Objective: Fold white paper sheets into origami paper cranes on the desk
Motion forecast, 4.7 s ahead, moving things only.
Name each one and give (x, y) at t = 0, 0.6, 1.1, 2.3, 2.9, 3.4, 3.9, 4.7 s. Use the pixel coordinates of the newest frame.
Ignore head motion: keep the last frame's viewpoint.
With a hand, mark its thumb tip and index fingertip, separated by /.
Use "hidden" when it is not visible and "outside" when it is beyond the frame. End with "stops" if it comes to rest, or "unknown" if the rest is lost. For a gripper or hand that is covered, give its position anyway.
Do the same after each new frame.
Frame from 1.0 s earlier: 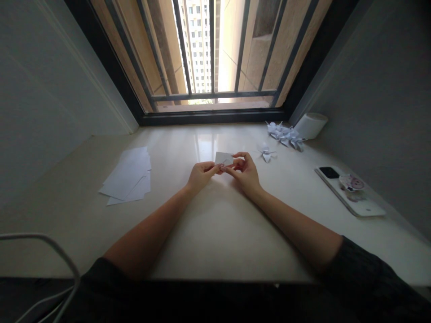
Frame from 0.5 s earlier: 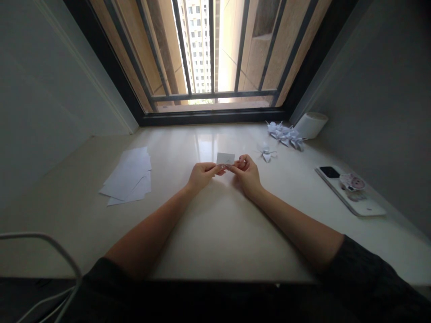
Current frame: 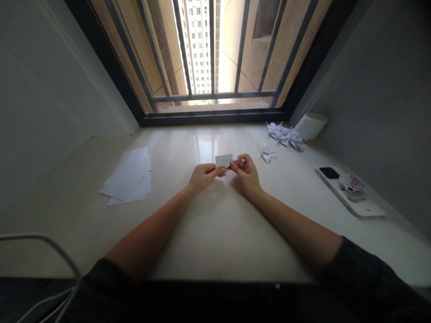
left hand: (225, 169)/(227, 171) (222, 164)/(223, 171) (217, 161)/(217, 164) (219, 163)/(217, 163) (218, 163)/(215, 163) (218, 162)/(215, 163) (219, 162)/(215, 164) (221, 164)/(212, 166)
right hand: (232, 164)/(239, 164) (233, 165)/(230, 165) (220, 175)/(222, 165) (225, 168)/(225, 165) (226, 166)/(226, 163) (225, 167)/(225, 164) (225, 167)/(230, 165) (222, 171)/(229, 159)

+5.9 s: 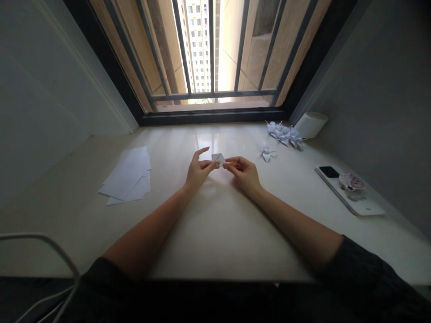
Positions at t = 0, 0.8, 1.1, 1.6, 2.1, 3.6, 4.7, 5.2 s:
folded white origami paper: (218, 160) (217, 165) (218, 164) (218, 163) (220, 164) (218, 160) (226, 172) (226, 171)
left hand: (219, 163)/(212, 151) (220, 163)/(221, 166) (217, 160)/(221, 166) (213, 156)/(219, 164) (216, 158)/(220, 166) (221, 166)/(218, 151) (228, 174)/(227, 167) (228, 175)/(225, 169)

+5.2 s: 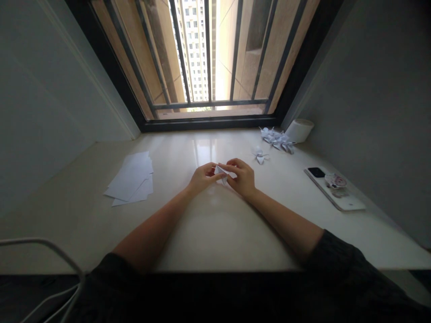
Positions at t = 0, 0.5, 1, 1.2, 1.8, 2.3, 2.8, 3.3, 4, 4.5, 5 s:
folded white origami paper: (224, 173) (219, 169) (218, 167) (218, 167) (216, 167) (215, 169) (216, 170) (218, 170) (216, 168) (219, 169) (221, 169)
left hand: (225, 176)/(223, 172) (221, 169)/(220, 165) (223, 173)/(219, 162) (223, 173)/(219, 161) (221, 170)/(218, 163) (220, 170)/(219, 162) (218, 169)/(221, 163) (219, 170)/(220, 162) (217, 171)/(218, 161) (218, 172)/(220, 163) (222, 173)/(223, 166)

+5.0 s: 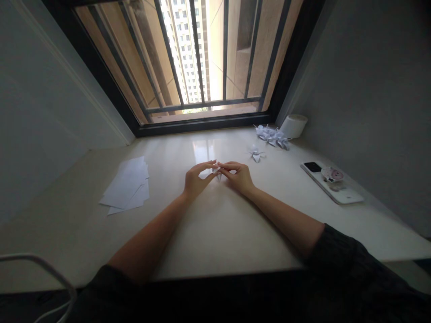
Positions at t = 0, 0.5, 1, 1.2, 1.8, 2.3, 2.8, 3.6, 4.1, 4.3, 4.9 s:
left hand: (218, 174)/(219, 166) (218, 173)/(220, 167) (218, 174)/(220, 166) (218, 174)/(213, 156) (215, 171)/(216, 168) (213, 171)/(217, 173) (214, 170)/(217, 168) (213, 170)/(213, 159) (214, 169)/(213, 165) (214, 169)/(213, 164) (217, 171)/(218, 167)

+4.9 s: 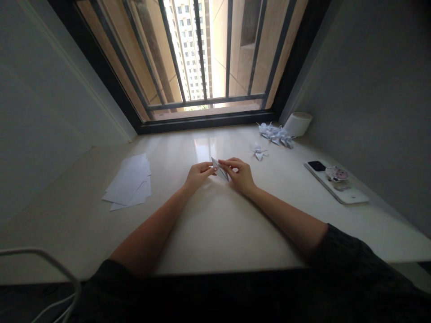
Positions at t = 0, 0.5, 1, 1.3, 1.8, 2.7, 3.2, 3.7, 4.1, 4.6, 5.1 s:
folded white origami paper: (220, 169) (217, 169) (217, 170) (216, 172) (217, 165) (215, 166) (215, 166) (215, 167) (214, 161) stops
left hand: (219, 169)/(219, 165) (215, 164)/(215, 169) (212, 162)/(214, 162) (210, 162)/(213, 163) (205, 157)/(210, 160) (212, 162)/(214, 168) (213, 162)/(215, 169) (211, 161)/(211, 170) (207, 157)/(212, 160) (217, 167)/(215, 157) (218, 168)/(216, 162)
right hand: (222, 165)/(218, 162) (219, 167)/(217, 162) (218, 169)/(217, 170) (218, 168)/(217, 172) (222, 164)/(220, 165) (222, 165)/(223, 161) (219, 169)/(219, 163) (216, 176)/(215, 162) (221, 169)/(218, 168) (217, 171)/(220, 172) (224, 166)/(224, 166)

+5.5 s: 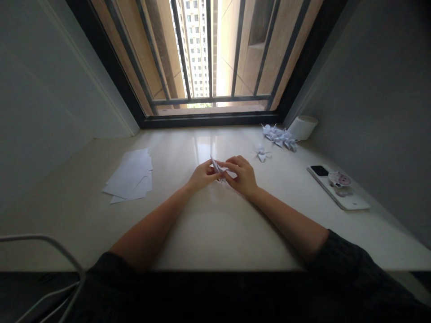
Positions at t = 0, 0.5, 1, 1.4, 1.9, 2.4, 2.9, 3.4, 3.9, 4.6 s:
folded white origami paper: (220, 169) (217, 164) (216, 164) (213, 161) (215, 160) (215, 162) (214, 164) (215, 165) (215, 165) (216, 161)
left hand: (225, 176)/(223, 168) (224, 173)/(222, 165) (223, 172)/(221, 165) (220, 167)/(220, 160) (219, 168)/(212, 150) (219, 168)/(220, 157) (216, 166)/(219, 160) (214, 165)/(218, 164) (215, 166)/(218, 167) (215, 164)/(218, 156)
right hand: (224, 171)/(218, 163) (229, 165)/(224, 160) (230, 163)/(231, 161) (227, 167)/(223, 154) (223, 167)/(224, 156) (223, 167)/(222, 160) (223, 168)/(220, 162) (226, 167)/(220, 159) (223, 169)/(219, 161) (223, 169)/(222, 153)

